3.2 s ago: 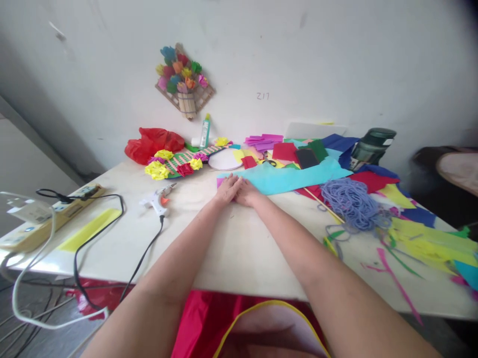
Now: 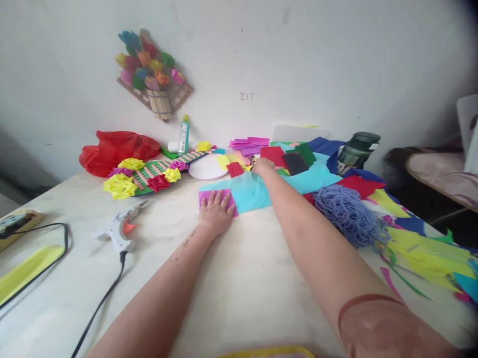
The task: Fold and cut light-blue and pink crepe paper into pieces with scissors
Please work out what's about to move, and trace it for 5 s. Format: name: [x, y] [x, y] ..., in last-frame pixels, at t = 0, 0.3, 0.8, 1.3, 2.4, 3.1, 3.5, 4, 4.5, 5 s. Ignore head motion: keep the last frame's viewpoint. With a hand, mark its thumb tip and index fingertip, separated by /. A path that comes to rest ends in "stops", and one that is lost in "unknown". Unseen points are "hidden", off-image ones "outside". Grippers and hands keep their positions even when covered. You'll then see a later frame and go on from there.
black-handled scissors: [253, 163] [250, 161] [261, 144] [242, 180] [239, 195] stops
right hand: [253, 169]/[255, 163] [252, 162]/[258, 159] [265, 153]/[266, 145] [237, 173]/[237, 179] [233, 187]/[234, 192] stops

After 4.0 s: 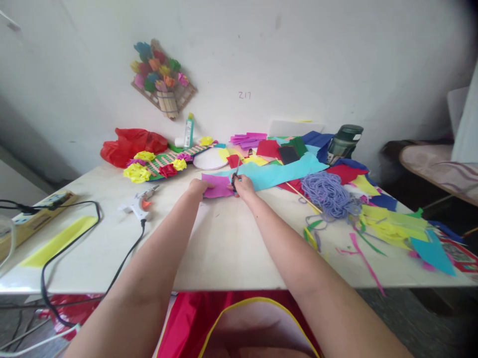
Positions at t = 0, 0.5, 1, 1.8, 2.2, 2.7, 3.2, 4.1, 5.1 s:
black-handled scissors: [235, 175] [235, 176] [235, 176] [234, 175] [236, 175] [236, 175] [236, 175] [227, 172] [224, 173]
right hand: [230, 174]/[231, 178] [231, 174]/[232, 178] [231, 174]/[232, 178] [224, 182]/[231, 179] [227, 178]/[233, 178] [228, 177]/[233, 178] [228, 178]/[233, 178] [223, 169]/[223, 170] [221, 174]/[220, 174]

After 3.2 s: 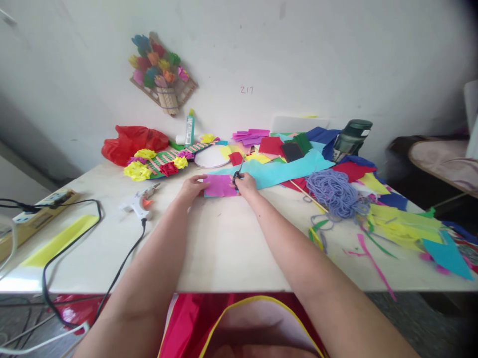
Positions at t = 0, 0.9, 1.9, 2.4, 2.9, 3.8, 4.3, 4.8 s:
black-handled scissors: [238, 173] [230, 170] stops
right hand: [230, 176]/[235, 176] [225, 167]/[226, 168] [223, 172]/[222, 172] stops

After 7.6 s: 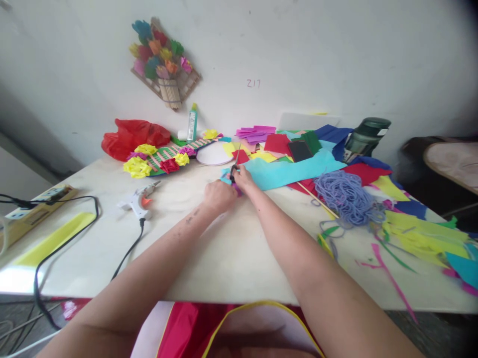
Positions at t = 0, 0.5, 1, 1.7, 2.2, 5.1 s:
black-handled scissors: hidden hidden [242, 166] [248, 163] [244, 164] [234, 178]
long light-blue crepe paper strip: [276, 174] [276, 173] [276, 173] [274, 170] [266, 161] [257, 164]
pink crepe paper piece: [236, 189] [231, 190] [233, 187] [229, 182] [221, 175] [221, 171]
left hand: [233, 189]/[229, 194] [224, 181]/[217, 180] [225, 178]/[218, 178] [223, 169]/[220, 175] [213, 163]/[212, 170] [212, 162]/[211, 169]

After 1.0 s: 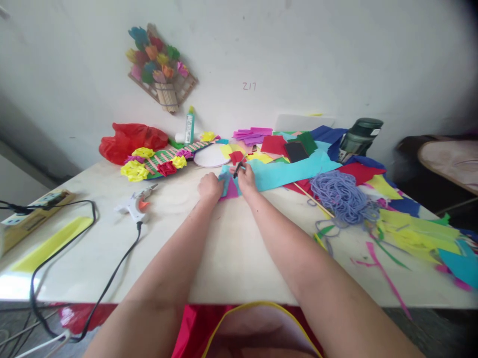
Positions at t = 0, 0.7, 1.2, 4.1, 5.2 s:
black-handled scissors: [239, 167] [245, 165] [240, 166] [230, 180] [229, 180]
long light-blue crepe paper strip: [273, 174] [271, 171] [262, 162] [254, 165] [253, 166]
pink crepe paper piece: [231, 189] [226, 183] [218, 176] stops
left hand: [223, 180]/[216, 180] [220, 171]/[217, 177] [211, 165]/[210, 172] [209, 164]/[208, 171] [206, 164]/[207, 172]
right hand: [240, 165]/[239, 162] [242, 164]/[243, 164] [236, 163]/[234, 169] [228, 178]/[226, 186] [227, 178]/[226, 186]

